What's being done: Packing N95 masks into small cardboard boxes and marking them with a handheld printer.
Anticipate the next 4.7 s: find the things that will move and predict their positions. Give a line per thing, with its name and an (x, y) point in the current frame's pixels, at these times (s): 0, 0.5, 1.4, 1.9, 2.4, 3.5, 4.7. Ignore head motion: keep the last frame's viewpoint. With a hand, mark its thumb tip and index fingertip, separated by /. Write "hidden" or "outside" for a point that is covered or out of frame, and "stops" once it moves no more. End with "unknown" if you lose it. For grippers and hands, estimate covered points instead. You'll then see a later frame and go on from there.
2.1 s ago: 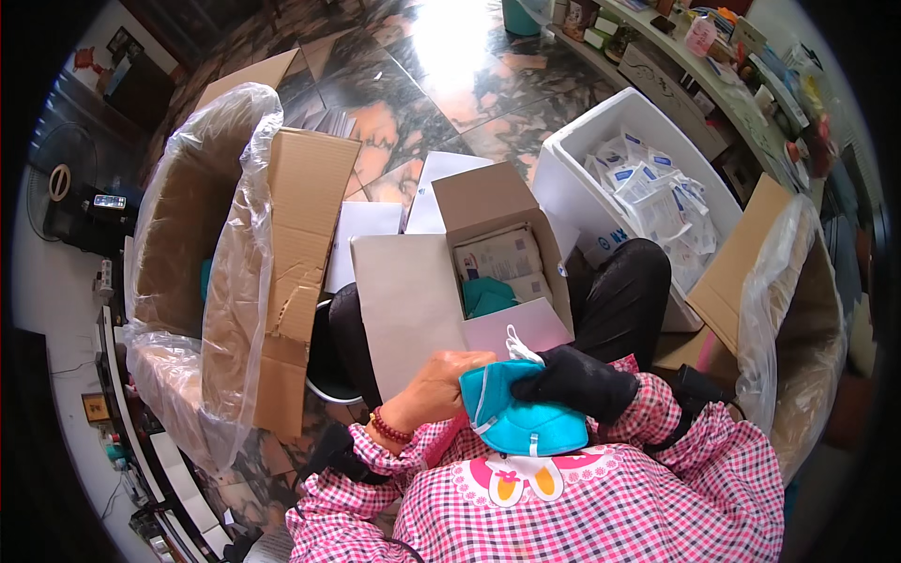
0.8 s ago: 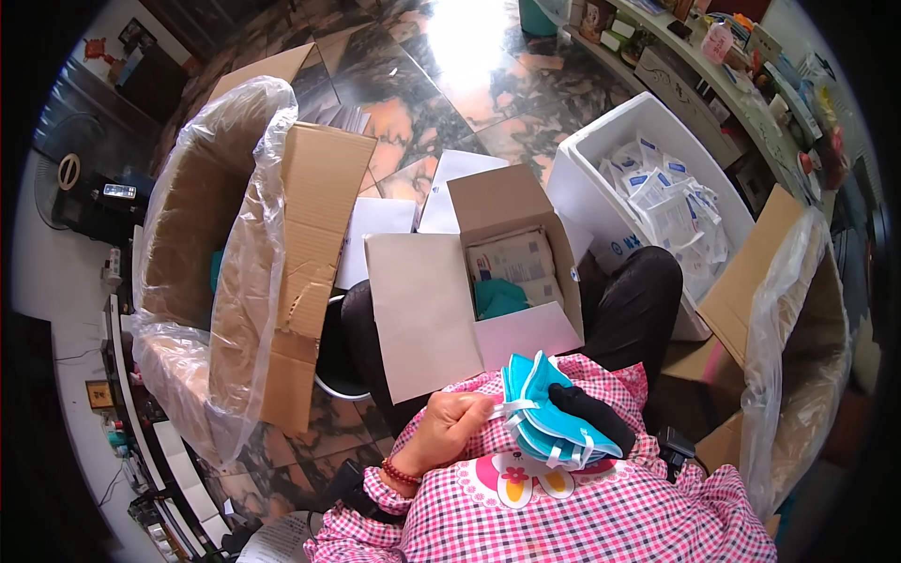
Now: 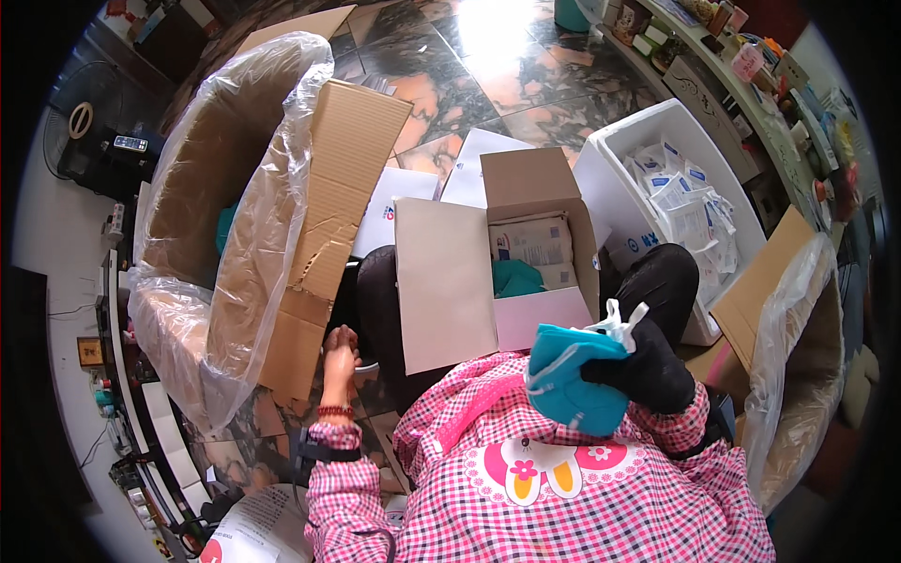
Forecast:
stack of teal N95 masks: (574, 377) (543, 368) (538, 383) (531, 362) (631, 325) (574, 263) (518, 263)
left hand: (341, 322)/(351, 339) (372, 311)/(370, 307) (524, 364)/(526, 353) (519, 345)/(523, 331) (342, 315)/(343, 307) (363, 318)/(360, 312) (501, 275)/(492, 259)
right hand: (584, 368)/(580, 350) (551, 373)/(567, 361) (548, 384)/(549, 366) (555, 367)/(552, 353) (642, 308)/(639, 286) (593, 266)/(574, 251) (602, 307)/(605, 295)

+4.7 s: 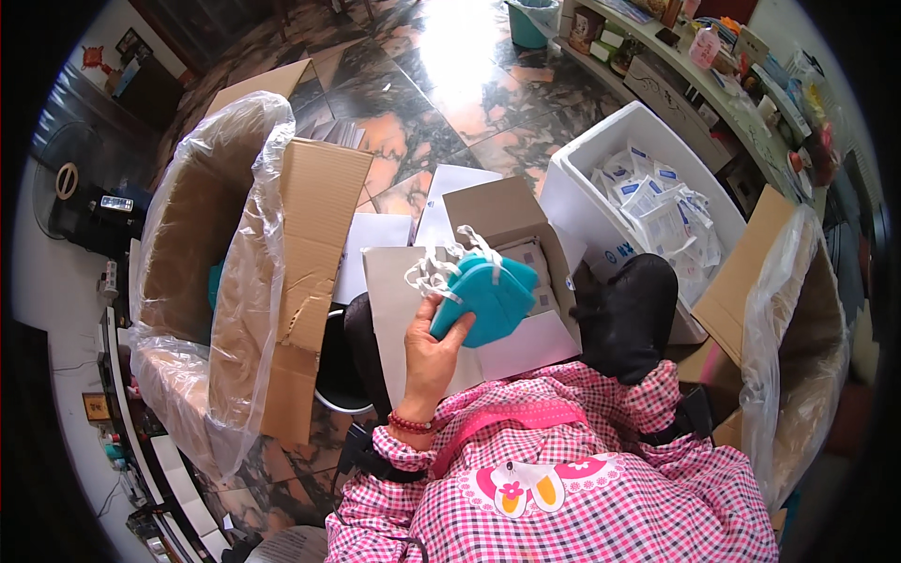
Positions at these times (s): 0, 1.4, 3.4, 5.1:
stack of teal N95 masks: (486, 298) (569, 294) (580, 306) (588, 302)
bunch of white elastic straps: hidden (515, 344) (451, 386) (518, 318)
left hand: (470, 313)/(461, 298) (505, 405)/(511, 400) (425, 359)/(438, 366) (530, 314)/(526, 306)
right hand: (578, 327)/(580, 315) (575, 283)/(557, 284) (595, 272)/(566, 289) (543, 306)/(543, 284)

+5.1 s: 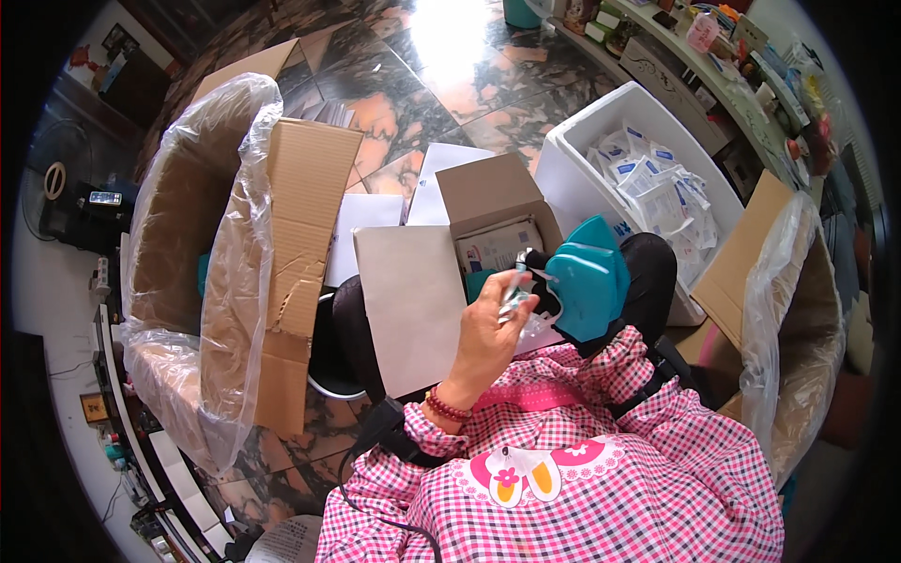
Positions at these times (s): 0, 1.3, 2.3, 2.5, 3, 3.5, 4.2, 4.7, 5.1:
stack of teal N95 masks: (587, 281) (544, 366) (547, 344) (546, 331) (591, 281) (593, 271) (151, 222) hidden hidden
bunch of white elastic straps: (517, 298) (512, 309) (476, 289) (494, 320) (558, 435) (495, 280) (485, 283) (479, 286) (508, 297)
left hand: (530, 293)/(525, 286) (511, 332)/(516, 317) (490, 303)/(502, 297) (522, 316)/(536, 304) (544, 449)/(555, 434) (502, 284)/(509, 304) (511, 313)/(514, 287) (486, 276)/(496, 295) (508, 292)/(513, 290)
right hand: (541, 286)/(541, 263) (532, 341)/(528, 326) (528, 299)/(531, 306) (533, 285)/(525, 290) (573, 244)/(566, 256) (586, 249)/(571, 247) (188, 216)/(193, 232) (498, 317)/(482, 277) (516, 316)/(507, 309)

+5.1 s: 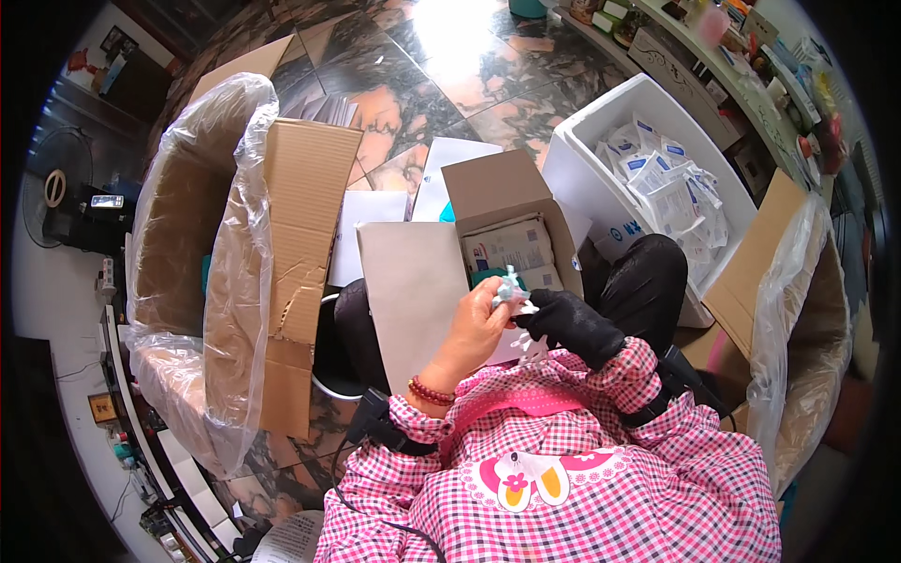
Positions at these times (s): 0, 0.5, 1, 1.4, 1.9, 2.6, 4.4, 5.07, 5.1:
bunch of white elastic straps: (514, 300) (724, 260) (841, 361) hidden hidden hidden hidden hidden hidden
teal N95 mask: (448, 213) (448, 213) (448, 213) (445, 206) (441, 197) (434, 260) (197, 290) hidden hidden
small stack of teal N95 masks: (486, 279) (486, 279) (486, 279) (486, 279) (486, 279) hidden (539, 294) (529, 266) (530, 266)
left hand: (514, 295)/(519, 293) (412, 196)/(417, 200) (424, 217)/(417, 217) (474, 228)/(465, 206) (445, 195)/(443, 188) (425, 262)/(423, 252) (192, 310)/(195, 296) (420, 268)/(412, 234) (494, 277)/(484, 237)
right hand: (522, 320)/(513, 312) (746, 244)/(737, 216) (820, 379)/(819, 364) (794, 263)/(793, 243) (516, 305)/(513, 267) unknown

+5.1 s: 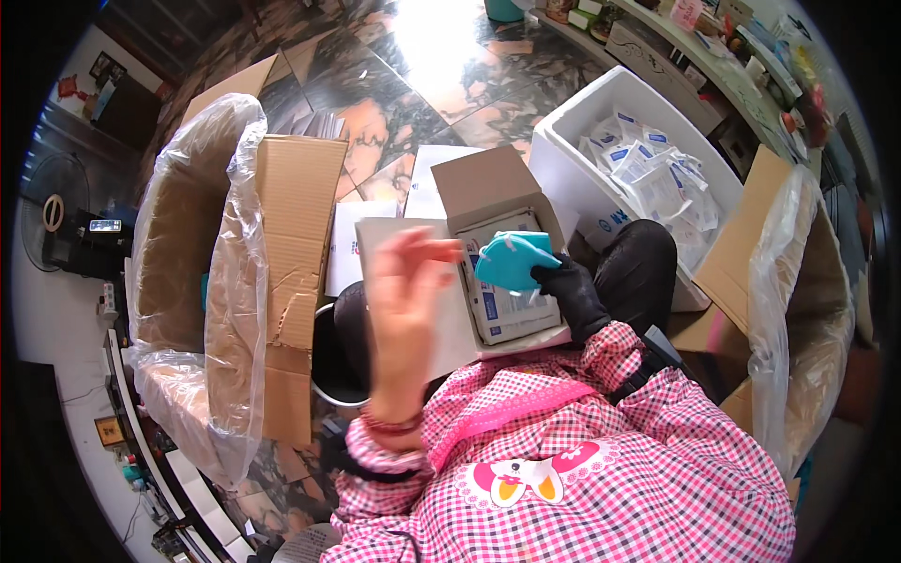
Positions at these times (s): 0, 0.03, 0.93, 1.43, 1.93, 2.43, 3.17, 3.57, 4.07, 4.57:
small stack of teal N95 masks: (515, 262) (516, 262) (490, 288) (455, 274) (494, 238) (562, 175) (576, 227) (532, 356) (606, 353) (551, 299)
left hand: (404, 269)/(396, 237) (477, 272)/(464, 234) (471, 272)/(456, 237) (426, 260)/(429, 261) (455, 221)/(462, 226) (493, 257)/(494, 267) (524, 293)/(525, 305) (522, 308)/(515, 311) (489, 306)/(471, 330) (473, 278)/(495, 276)
right hand: (534, 271)/(532, 263) (534, 269)/(532, 259) (544, 248)/(540, 230) (567, 208)/(560, 199) (537, 202)/(519, 205) (597, 176)/(583, 177) (562, 251)/(548, 234) (545, 333)/(535, 326) (614, 322)/(590, 322) (585, 263)/(568, 248)

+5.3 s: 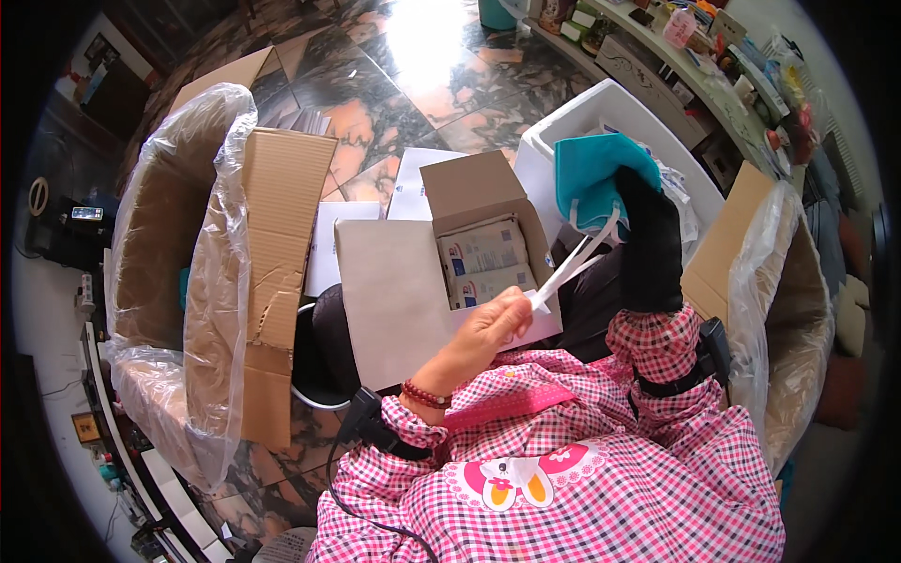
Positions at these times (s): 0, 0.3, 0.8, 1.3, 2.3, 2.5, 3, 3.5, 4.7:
small stack of teal N95 masks: (598, 179) (651, 181) (524, 348) (528, 358) (686, 250) (595, 265) (537, 284) (512, 275) (460, 261)
left hand: (526, 300)/(524, 331) (502, 302)/(499, 331) (516, 290)/(511, 301) (529, 304)/(521, 317) (305, 360)/(318, 365) (313, 369)/(315, 363) (338, 369)/(328, 357) (493, 293)/(473, 273) (462, 269)/(466, 272)
right hand: (620, 180)/(598, 171) (672, 174)/(644, 158) (526, 326)/(508, 287) (533, 334)/(523, 328) (722, 239)/(696, 215) (616, 240)/(595, 242) (561, 276)/(555, 256) (549, 252)/(528, 256) (502, 280)/(500, 250)

